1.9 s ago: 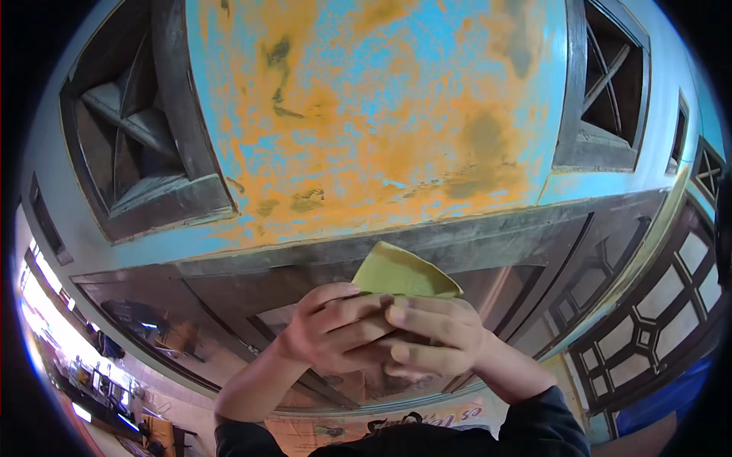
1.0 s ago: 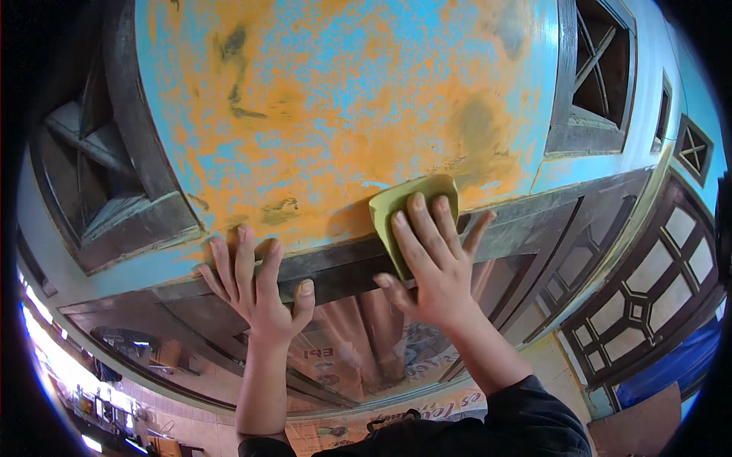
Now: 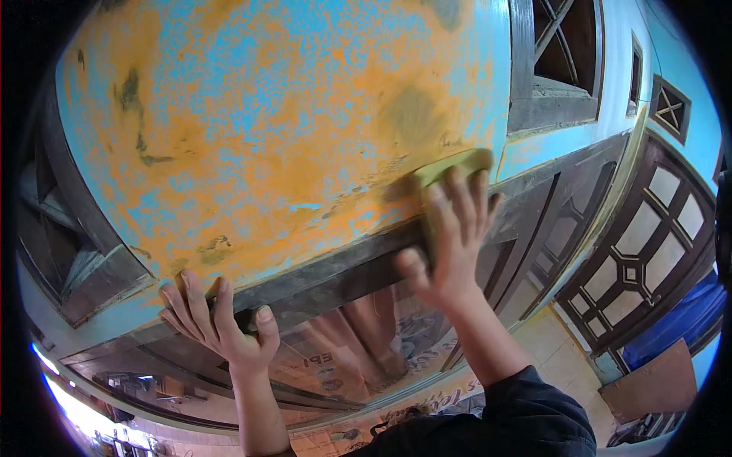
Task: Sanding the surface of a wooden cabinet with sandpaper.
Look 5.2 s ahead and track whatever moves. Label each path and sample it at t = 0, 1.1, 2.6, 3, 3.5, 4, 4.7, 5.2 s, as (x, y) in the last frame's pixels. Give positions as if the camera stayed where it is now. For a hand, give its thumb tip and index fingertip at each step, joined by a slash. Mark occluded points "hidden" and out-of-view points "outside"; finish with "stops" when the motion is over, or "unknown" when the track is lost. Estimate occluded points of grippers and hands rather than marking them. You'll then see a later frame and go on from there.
folded yellow-green sandpaper: (451, 192) (466, 192) (521, 170) (563, 156) (522, 158) (531, 167) (502, 173) (507, 147)
left hand: (260, 307)/(221, 276) (281, 291)/(232, 259) (267, 293)/(208, 266) (265, 294)/(209, 264) (310, 267)/(244, 221) (411, 235)/(372, 182) (410, 245)/(393, 192) (313, 277)/(265, 226)
right hand: (400, 250)/(430, 189) (443, 233)/(461, 187) (492, 204)/(514, 161) (521, 182)/(543, 144) (500, 203)/(518, 154) (508, 205)/(523, 160) (482, 210)/(500, 160) (467, 201)/(480, 145)

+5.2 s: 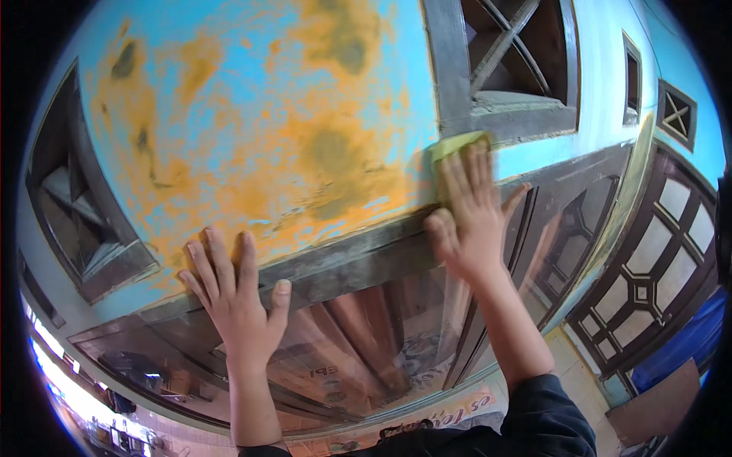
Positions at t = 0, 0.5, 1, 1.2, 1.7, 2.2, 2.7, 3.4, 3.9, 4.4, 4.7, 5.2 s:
folded yellow-green sandpaper: (462, 167) (412, 195) (344, 234) (366, 181) (282, 217) (322, 106) (354, 181) (367, 229) (447, 203) (352, 236) (370, 226) (377, 225)
left hand: (286, 279)/(250, 234) (278, 297)/(234, 268) (289, 303)/(256, 272) (287, 304)/(255, 273) (269, 305)/(235, 274) (234, 287)/(196, 246) (241, 284)/(207, 249) (263, 303)/(224, 275) (264, 307)/(230, 280) (266, 310)/(241, 285) (266, 312)/(243, 288) (267, 313)/(246, 290)
right hand: (422, 219)/(436, 167) (362, 249)/(375, 199) (334, 262)/(333, 219) (340, 225)/(344, 174) (292, 250)/(269, 203) (308, 174)/(283, 119) (348, 222)/(348, 171) (354, 264)/(364, 215) (391, 236)/(418, 191) (336, 276)/(343, 227) (349, 257)/(359, 215) (357, 258)/(352, 223)

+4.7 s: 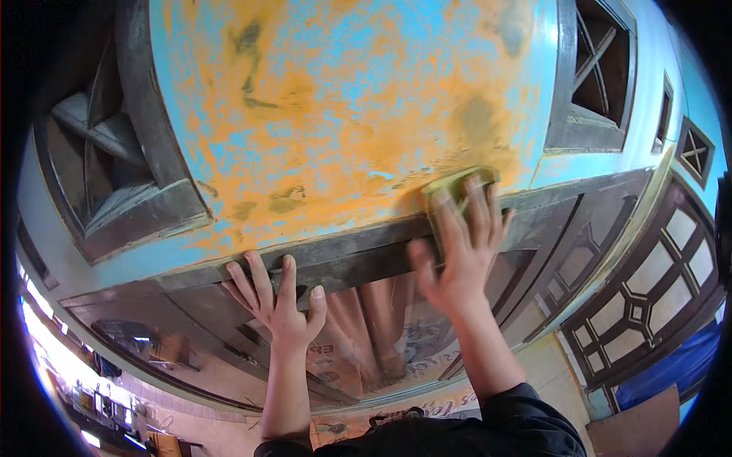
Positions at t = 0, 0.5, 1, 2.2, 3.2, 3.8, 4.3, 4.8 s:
folded yellow-green sandpaper: (459, 202) (463, 202) (426, 198) (231, 137) (375, 36) hidden hidden hidden
left hand: (313, 286)/(289, 256) (314, 287)/(292, 259) (316, 296)/(290, 264) (247, 189)/(260, 134) (385, 120)/(416, 31) outside outside outside
right hand: (428, 232)/(451, 189) (435, 234)/(440, 197) (413, 236)/(411, 203) (492, 170)/(519, 119) (454, 177)/(469, 132) (454, 178)/(464, 137) (457, 175)/(470, 134) unknown

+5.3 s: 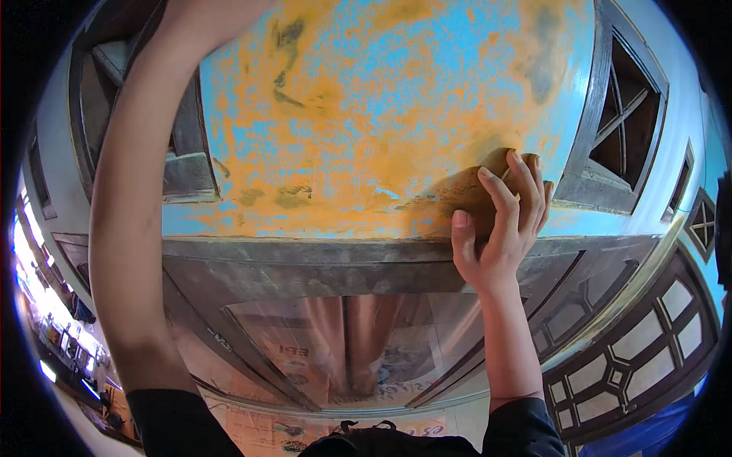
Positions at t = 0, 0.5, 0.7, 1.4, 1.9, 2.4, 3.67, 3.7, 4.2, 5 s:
folded yellow-green sandpaper: hidden hidden hidden (370, 47) (351, 109) (273, 146) (160, 204) (173, 208) (230, 219) (262, 219)
left hand: outside (350, 39)/outside (366, 76)/outside (387, 136)/(397, 40) (368, 193)/(382, 116) (301, 215)/(313, 165) (224, 239)/(171, 197) (241, 252)/(188, 206) (291, 269)/(249, 212) (328, 270)/(281, 213)
right hand: (466, 205)/(482, 173) (469, 207)/(487, 174) (470, 206)/(488, 174) (474, 205)/(491, 173) (470, 206)/(486, 173) (472, 204)/(488, 172) (477, 255)/(510, 220) (476, 255)/(509, 221) (469, 262)/(507, 227) (466, 266)/(503, 231)

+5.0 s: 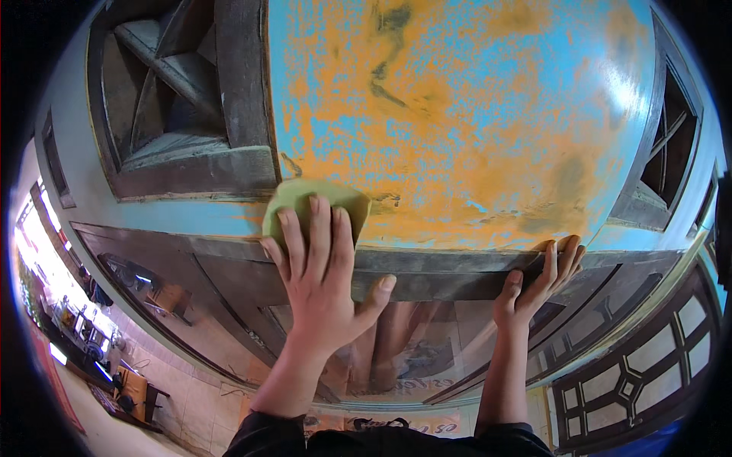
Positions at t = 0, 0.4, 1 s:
folded yellow-green sandpaper: (317, 219) (336, 197) (357, 156)
left hand: (386, 274)/(339, 214) (405, 267)/(362, 197) (410, 234)/(395, 163)
right hand: (518, 273)/(553, 240) (514, 272)/(549, 240) (504, 270)/(540, 242)

